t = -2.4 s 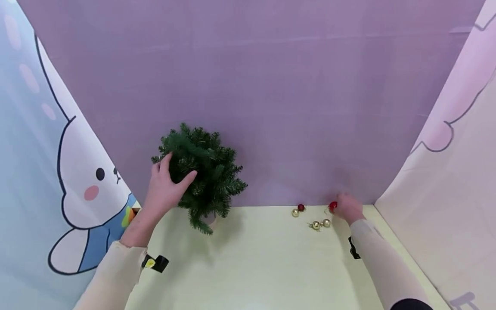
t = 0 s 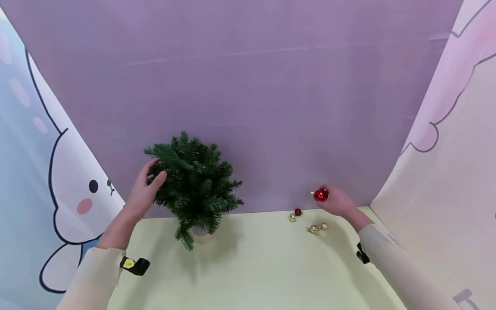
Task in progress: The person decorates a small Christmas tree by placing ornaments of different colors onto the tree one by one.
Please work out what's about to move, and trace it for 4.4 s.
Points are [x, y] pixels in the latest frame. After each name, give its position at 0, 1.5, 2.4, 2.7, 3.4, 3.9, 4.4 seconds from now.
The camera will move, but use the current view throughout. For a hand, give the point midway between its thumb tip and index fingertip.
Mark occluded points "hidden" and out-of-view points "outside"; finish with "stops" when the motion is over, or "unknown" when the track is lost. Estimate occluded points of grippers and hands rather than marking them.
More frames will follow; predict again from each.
large shiny red ball ornament: [321, 195] [262, 186] [242, 194] [236, 200] [232, 204] stops
left hand: [158, 164] [160, 165] [160, 171] [161, 171] [171, 181] [168, 184] [169, 185]
right hand: [318, 198] [257, 190] [238, 198] [232, 203] [226, 207] stops

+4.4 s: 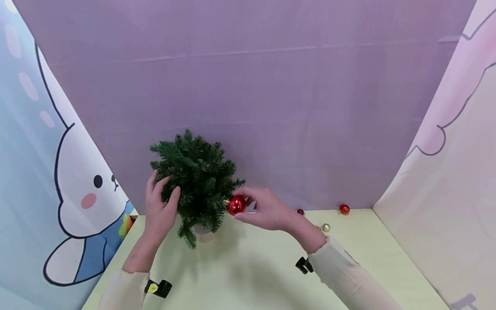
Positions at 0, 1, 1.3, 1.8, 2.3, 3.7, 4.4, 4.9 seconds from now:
large shiny red ball ornament: [236, 205] [234, 206] [234, 205] [235, 209] [238, 213] [238, 230] [229, 226] [232, 218]
left hand: [173, 182] [208, 209] [221, 215] [222, 214] [219, 214] [226, 225] [223, 213] [224, 206]
right hand: [231, 208] [229, 208] [230, 208] [229, 212] [232, 215] [226, 223] [229, 209] [229, 200]

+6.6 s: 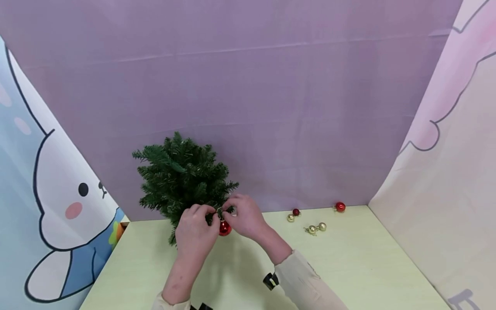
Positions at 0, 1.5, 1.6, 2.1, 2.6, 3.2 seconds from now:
small gold ball ornament: [291, 218] [291, 218] [291, 218] [291, 218] [291, 218] [290, 205]
left hand: [213, 214] [173, 190] stops
right hand: [220, 212] [218, 218] [219, 217] [253, 212] [291, 206] [284, 209]

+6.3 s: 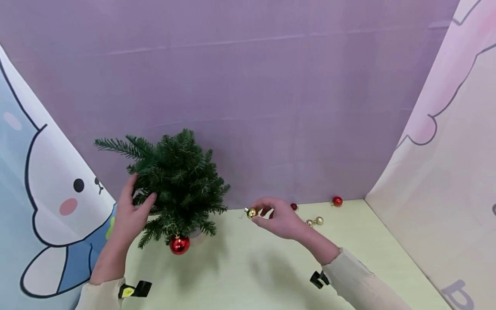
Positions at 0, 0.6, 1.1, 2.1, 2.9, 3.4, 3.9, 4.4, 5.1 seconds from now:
small gold ball ornament: [252, 213] [230, 209] [213, 205] [196, 200] [200, 202] [188, 232] [197, 220] [191, 211] [195, 215]
left hand: [142, 183] [144, 185] [145, 187] [164, 201] [180, 206] [190, 213] [187, 208] [182, 199] [184, 206]
right hand: [249, 216] [227, 211] [210, 207] [192, 200] [196, 204] [189, 215] [190, 206] [191, 197] [193, 203]

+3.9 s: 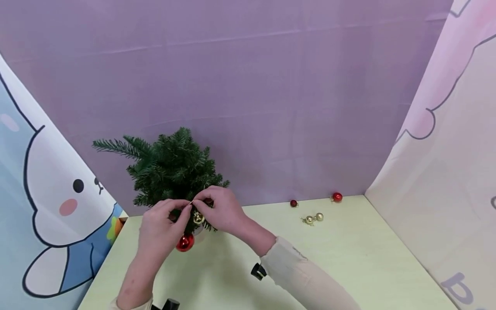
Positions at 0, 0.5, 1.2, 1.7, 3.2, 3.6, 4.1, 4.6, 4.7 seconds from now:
small green Christmas tree: [177, 183] [177, 183] [177, 183] [177, 183] [179, 182] [183, 181] [187, 180] hidden hidden
small gold ball ornament: [198, 218] [192, 209] [196, 212] stops
left hand: [189, 206] [183, 197] [185, 204] [188, 208] [168, 181] [169, 178] [171, 177] unknown
right hand: [191, 204] [191, 194] [194, 200] [196, 204] [269, 216] [291, 204] [298, 197] stops

